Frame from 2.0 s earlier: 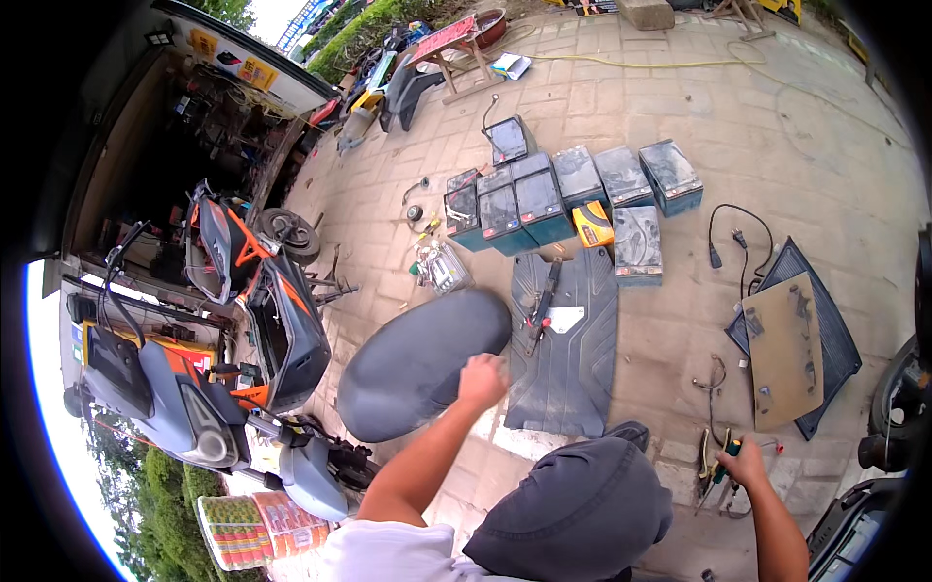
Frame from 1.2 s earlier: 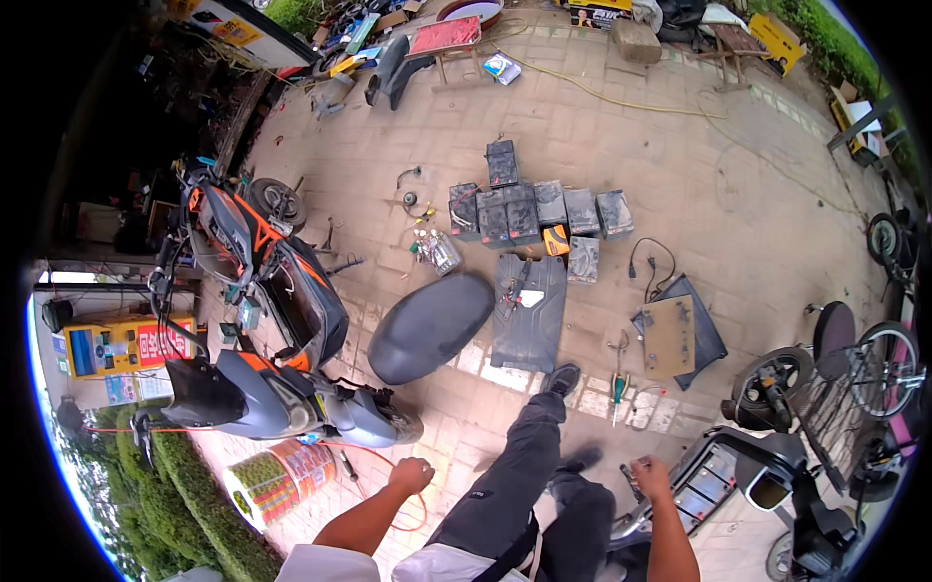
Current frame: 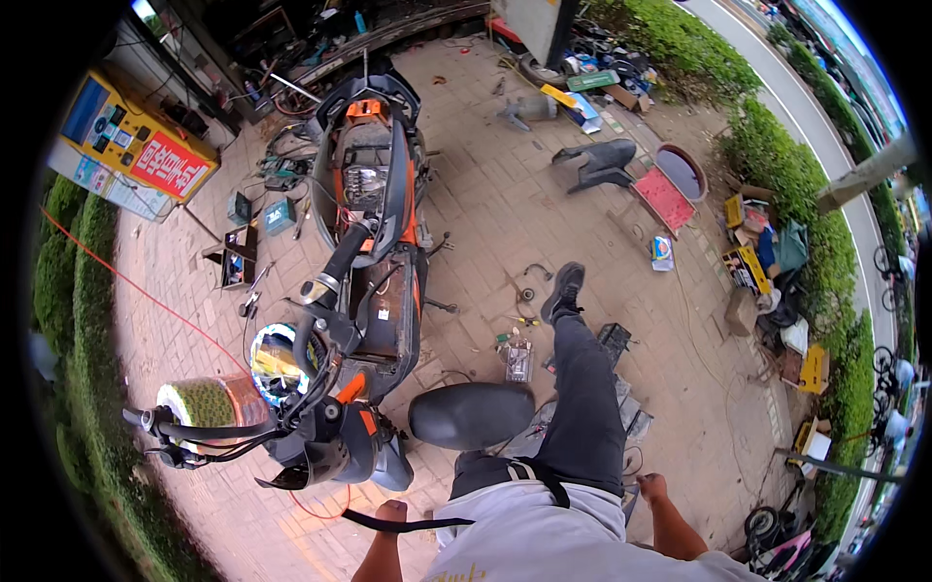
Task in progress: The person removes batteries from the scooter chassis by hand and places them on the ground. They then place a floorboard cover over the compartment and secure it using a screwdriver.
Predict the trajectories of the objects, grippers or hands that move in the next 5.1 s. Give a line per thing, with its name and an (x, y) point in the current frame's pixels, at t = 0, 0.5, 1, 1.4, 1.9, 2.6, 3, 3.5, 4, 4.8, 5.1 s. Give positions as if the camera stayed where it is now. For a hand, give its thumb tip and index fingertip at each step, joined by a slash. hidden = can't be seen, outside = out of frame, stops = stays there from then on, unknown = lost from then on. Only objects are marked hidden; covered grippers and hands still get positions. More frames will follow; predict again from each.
Y-shaped metal socket wrench: hidden hidden hidden hidden (454, 110) (619, 368) (543, 544) outside outside outside outside
left hand: (404, 505)/(401, 508) (500, 456)/(490, 470) (411, 126)/(400, 130) (378, 109)/(370, 109) (458, 103)/(456, 106) (647, 368)/(649, 383) (632, 499)/(630, 504) outside/(521, 580) outside outside outside
right hand: (635, 478)/(641, 480) (658, 263)/(659, 269) (611, 142)/(613, 150) (569, 89)/(573, 93) (465, 76)/(464, 79) (629, 355)/(618, 361) (560, 538)/(554, 531) outside outside outside outside

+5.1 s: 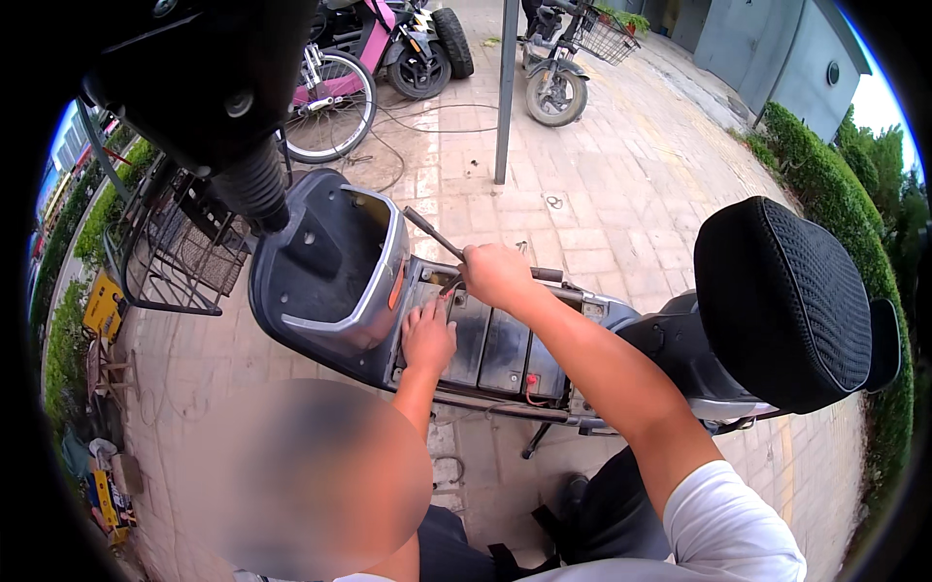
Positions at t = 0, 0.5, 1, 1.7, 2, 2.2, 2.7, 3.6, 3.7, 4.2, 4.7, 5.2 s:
Y-shaped metal socket wrench: (469, 262) (475, 254) (435, 240) (426, 246) (441, 235) (433, 237) (431, 240) (473, 255) (460, 265) (459, 252) (508, 234) (528, 245)
left hand: (451, 325)/(440, 298) (451, 323)/(439, 300) (448, 307)/(429, 286) (403, 298)/(415, 289) (418, 293)/(426, 284) (408, 303)/(422, 293) (488, 306)/(468, 276) (449, 297)/(441, 289) (449, 294)/(443, 290) (440, 298)/(437, 289) (436, 294)/(435, 289) (444, 293)/(432, 293)
right hand: (470, 270)/(477, 267) (468, 273)/(466, 268) (433, 274)/(426, 268) (427, 250)/(427, 223) (433, 192)/(451, 175) (425, 193)/(440, 174) (404, 213)/(404, 196) (466, 272)/(466, 259) (460, 280)/(457, 265) (462, 244)/(453, 243) (525, 204)/(512, 230) (542, 210)/(533, 237)

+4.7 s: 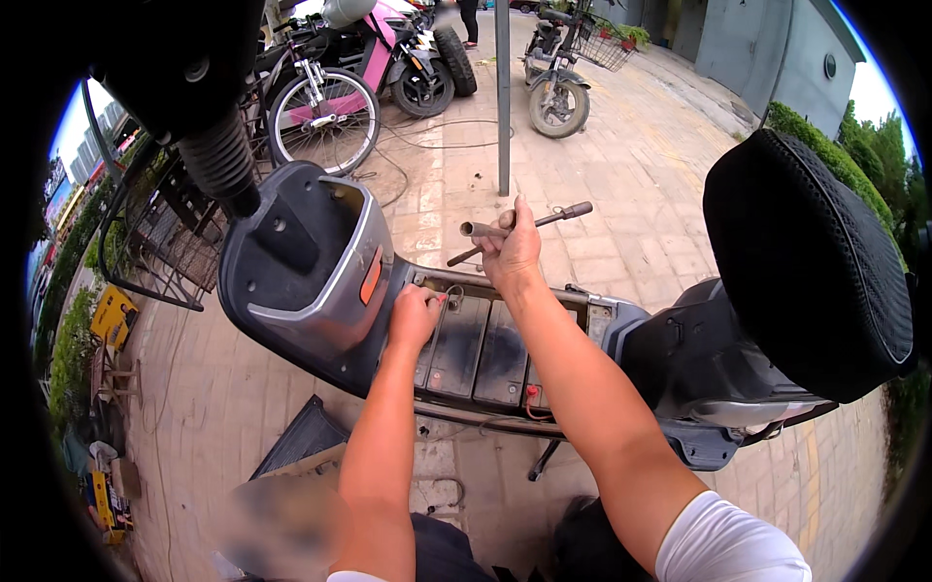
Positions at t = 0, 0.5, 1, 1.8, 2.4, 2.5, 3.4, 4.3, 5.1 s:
Y-shaped metal socket wrench: (504, 234) (526, 245) (523, 247) (500, 243) (535, 242) (540, 243) (537, 244) (538, 246) (482, 261)
right hand: (522, 202)/(508, 230) (540, 207)/(531, 236) (541, 207)/(532, 235) (516, 208)/(508, 235) (551, 207)/(545, 237) (556, 207)/(549, 236) (552, 207)/(546, 236) (549, 211)/(543, 238) (484, 221)/(485, 253)

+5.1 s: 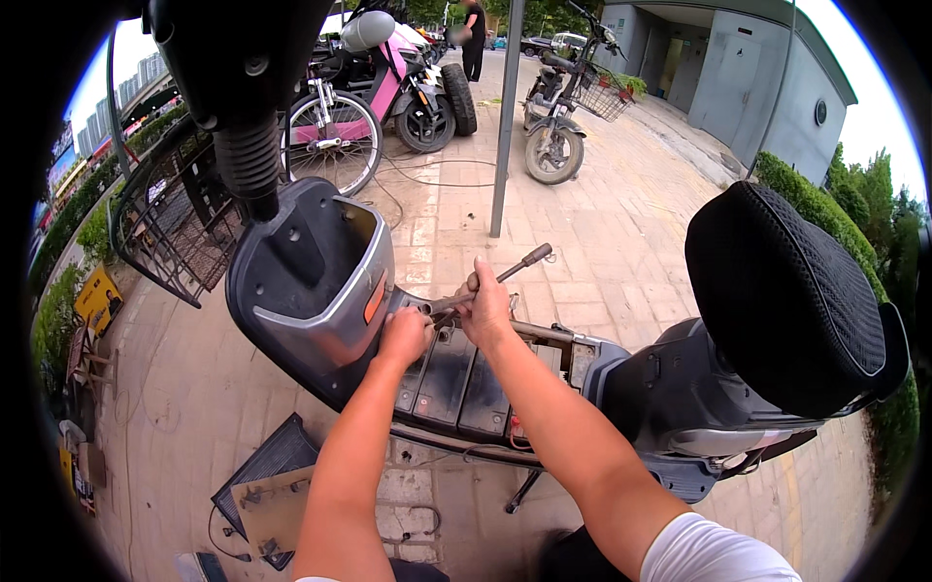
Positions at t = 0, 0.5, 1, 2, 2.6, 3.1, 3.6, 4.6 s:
Y-shaped metal socket wrench: (478, 292) (488, 294) (507, 291) (521, 288) (513, 287) (510, 292) stops
right hand: (483, 256)/(481, 285) (494, 260)/(490, 287) (513, 255)/(510, 283) (528, 253)/(526, 282) (519, 251)/(515, 281) (519, 254)/(517, 284) unknown

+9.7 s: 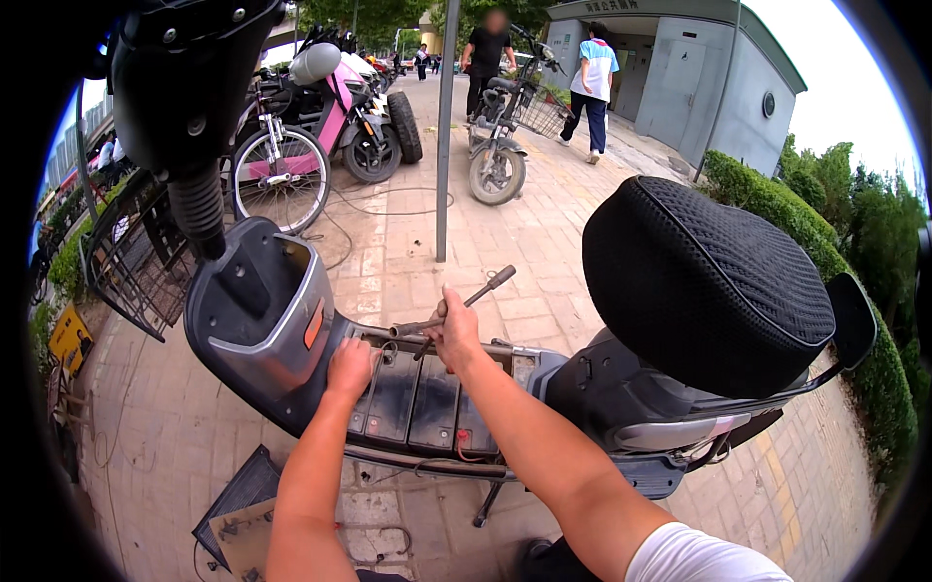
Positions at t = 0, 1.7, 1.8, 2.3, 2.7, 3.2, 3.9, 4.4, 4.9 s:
left hand: (379, 353)/(367, 353) (376, 351)/(373, 351) (370, 347)/(366, 347) (393, 359)/(387, 354) (387, 360)/(380, 358) stops

